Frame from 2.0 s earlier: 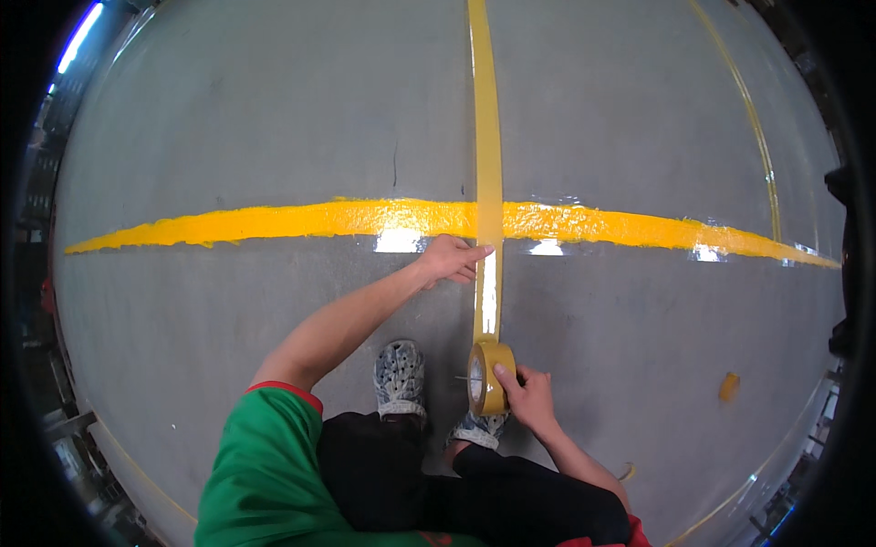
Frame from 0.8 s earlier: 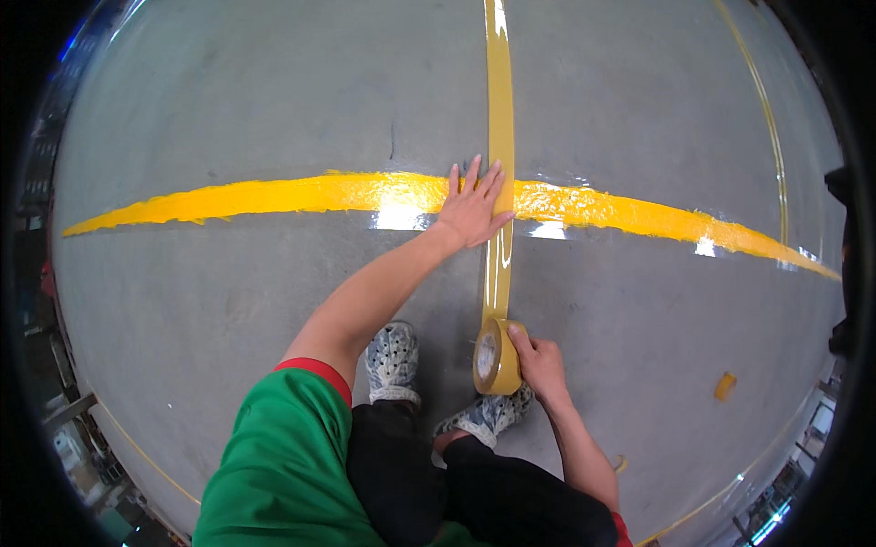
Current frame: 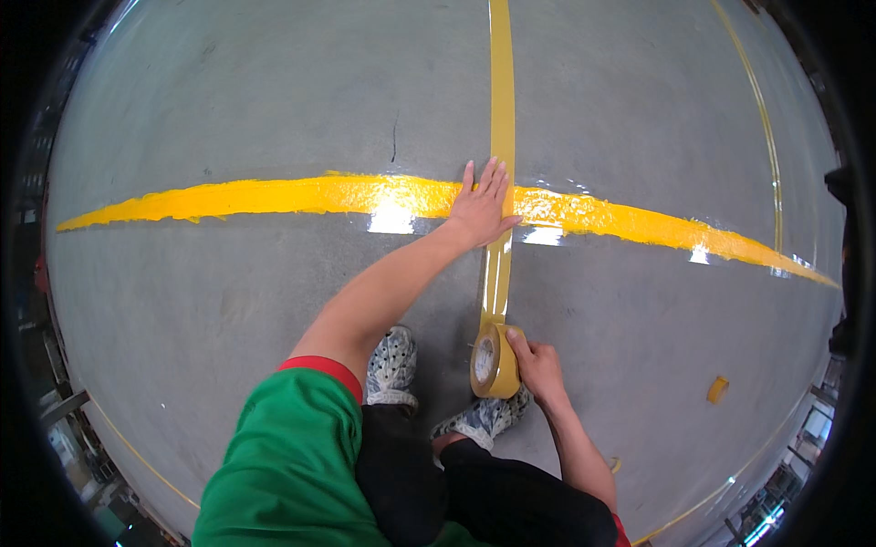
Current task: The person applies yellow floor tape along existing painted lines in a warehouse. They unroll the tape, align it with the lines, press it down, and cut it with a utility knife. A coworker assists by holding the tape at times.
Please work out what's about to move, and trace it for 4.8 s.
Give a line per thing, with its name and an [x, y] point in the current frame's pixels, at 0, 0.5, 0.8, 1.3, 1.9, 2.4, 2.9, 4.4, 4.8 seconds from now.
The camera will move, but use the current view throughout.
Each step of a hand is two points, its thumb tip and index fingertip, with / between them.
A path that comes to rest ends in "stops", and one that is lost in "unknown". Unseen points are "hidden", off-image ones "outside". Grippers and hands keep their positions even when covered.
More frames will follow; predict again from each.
roll of yellow tape: [495, 360] [493, 360] [489, 359] [490, 364] [511, 374] [480, 366] [492, 369] stops
thin metal knife blade: hidden hidden hidden hidden hidden [586, 154] [544, 138] [556, 148] [548, 158]
left hand: [518, 217]/[506, 172] [513, 219]/[511, 184] [513, 218]/[512, 186] [508, 256]/[494, 239] [515, 282]/[527, 298] [501, 278]/[517, 298] stops
right hand: [511, 332]/[513, 356] [507, 334]/[509, 353] [498, 336]/[503, 354] [498, 357]/[505, 372] [539, 411]/[542, 397] [559, 170]/[547, 168] [530, 152]/[531, 149] [544, 151]/[549, 151] [523, 173]/[527, 169]

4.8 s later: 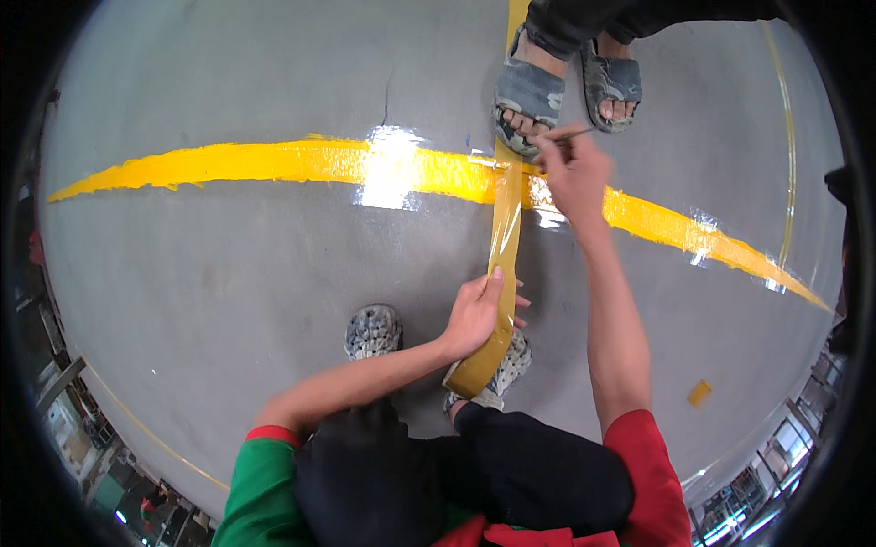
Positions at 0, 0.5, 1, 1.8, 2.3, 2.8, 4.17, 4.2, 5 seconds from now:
roll of yellow tape: [476, 365] [476, 378] [473, 368] [482, 333] [480, 353] [428, 169] [405, 21] [402, 16] outside
thin metal knife blade: [565, 138] [608, 155] [548, 289] hidden hidden hidden hidden hidden outside
left hand: [499, 269]/[517, 288] [503, 304]/[521, 305] [519, 367]/[526, 359] [506, 340]/[465, 272] [505, 328]/[485, 304] [465, 102]/[440, 111] outside outside outside
right hand: [534, 151]/[539, 147] [579, 182]/[579, 175] [554, 288]/[525, 302] [525, 243]/[532, 240] [540, 194]/[546, 186] unknown

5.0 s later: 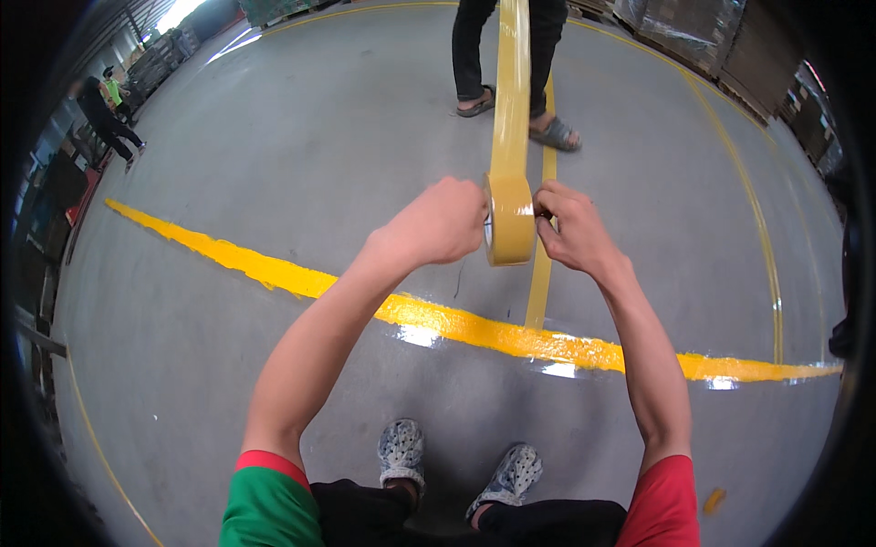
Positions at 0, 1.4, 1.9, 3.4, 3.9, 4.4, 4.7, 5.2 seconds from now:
roll of yellow tape: [508, 220] [559, 277] [536, 287] [506, 306] [498, 301] [503, 315] [504, 324] [467, 427]
thin metal knife blade: [517, 219] [536, 285] [521, 294] hidden hidden [465, 418] stops
left hand: [479, 211]/[467, 217] [485, 287]/[491, 289] [470, 296]/[478, 297] [507, 275]/[494, 293] [509, 277]/[502, 293] [510, 282]/[508, 303] [504, 289]/[487, 304] [502, 275]/[500, 281]
right hand: [547, 220]/[538, 213] [590, 290]/[584, 289] [575, 299]/[570, 296] [502, 321]/[517, 320] [520, 403]/[531, 413] [482, 370]/[511, 333] [487, 353]/[500, 327] [469, 421]/[462, 423]

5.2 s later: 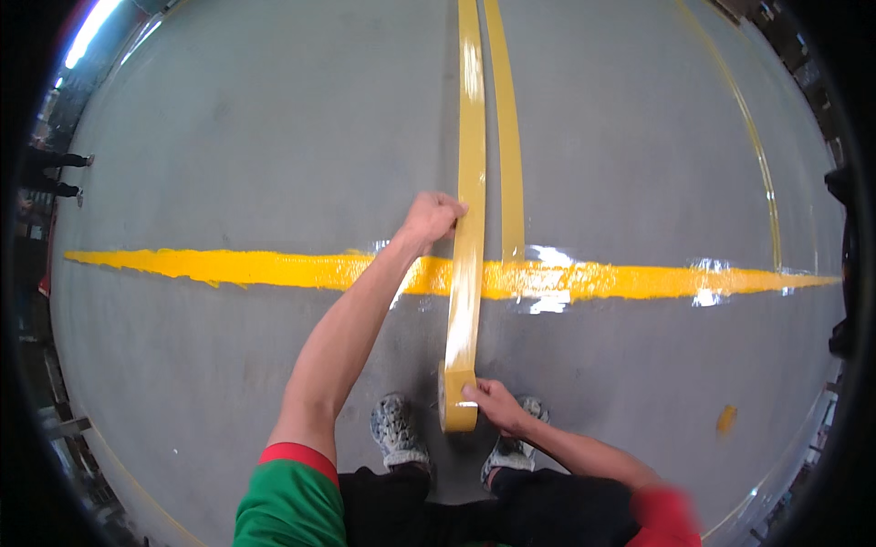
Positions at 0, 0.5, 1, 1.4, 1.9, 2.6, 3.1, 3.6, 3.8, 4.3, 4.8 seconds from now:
roll of yellow tape: [457, 397] [477, 427] [474, 422] [471, 414] [471, 413] [480, 430] [526, 441] [513, 445] [499, 436] [468, 424] [469, 423]
left hand: [462, 204]/[461, 210] [469, 199]/[466, 206] [463, 216]/[443, 199] [473, 232]/[474, 201] unknown
right hand: [457, 393]/[451, 389] [471, 449]/[465, 432] [466, 448]/[463, 429] [463, 441]/[462, 425] [463, 440]/[462, 425] [477, 475]/[469, 447] [512, 495]/[510, 462] [503, 496]/[498, 464] [491, 482]/[486, 452] [460, 451]/[456, 433] [462, 436]/[455, 424]

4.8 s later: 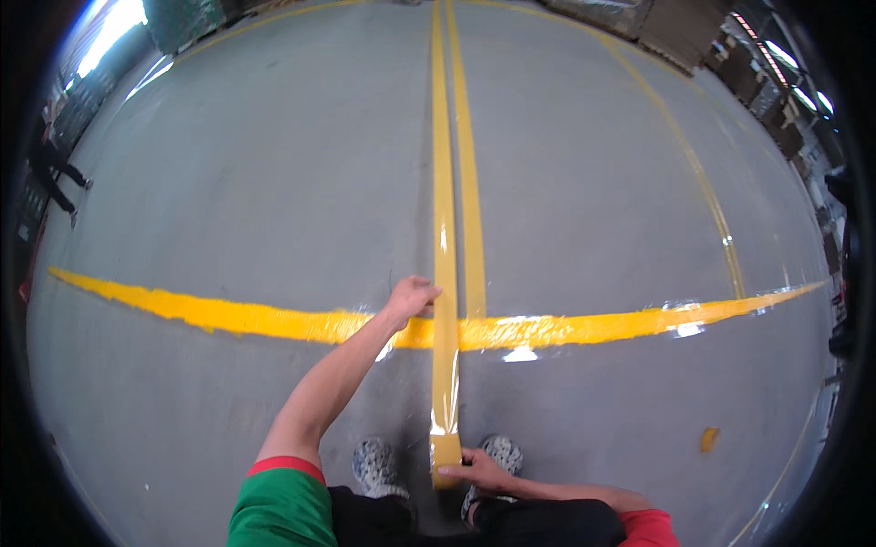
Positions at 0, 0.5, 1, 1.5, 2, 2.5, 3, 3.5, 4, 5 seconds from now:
roll of yellow tape: [446, 459] [443, 459] [438, 458] [430, 459] [428, 458] [472, 450] [561, 392] [565, 415] [468, 459] [480, 451]
left hand: [439, 290]/[429, 283] [439, 312]/[427, 306] [434, 316]/[423, 311] [427, 316]/[418, 311] [423, 314]/[415, 313] [476, 211]/[471, 222] outside/[567, 0] [540, 7]/[550, 23] [462, 264]/[461, 275] [469, 227]/[467, 240]
right hand: [441, 471]/[434, 463] [438, 460]/[432, 460] [434, 456]/[428, 456] [426, 455]/[420, 456] [424, 455]/[416, 456] [471, 497]/[462, 467] [549, 467]/[541, 428] [554, 498]/[543, 441] [466, 488]/[458, 473] [477, 494]/[468, 466]

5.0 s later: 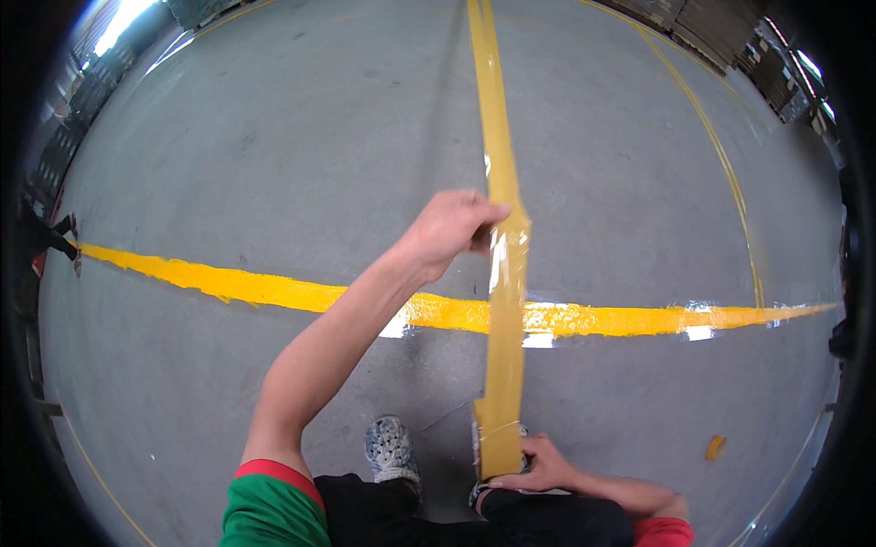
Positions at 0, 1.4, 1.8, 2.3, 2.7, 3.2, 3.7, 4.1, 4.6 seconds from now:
roll of yellow tape: [498, 439] [564, 460] [473, 447] [464, 440] [449, 440] [459, 443] [462, 442] [465, 437] [466, 431]
left hand: [508, 206]/[504, 220] [530, 137]/[532, 154] [479, 273]/[477, 283] [473, 287]/[468, 292] [472, 280]/[472, 284] [465, 286]/[460, 287] [469, 281]/[464, 284] [474, 273]/[470, 277] [477, 266]/[475, 269]
right hand: [491, 482]/[485, 453] [556, 509]/[553, 473] [469, 464]/[463, 453] [459, 449]/[454, 444] [444, 443]/[439, 436] [452, 450]/[447, 442] [456, 454]/[451, 445] [458, 452]/[453, 443] [460, 447]/[454, 438]

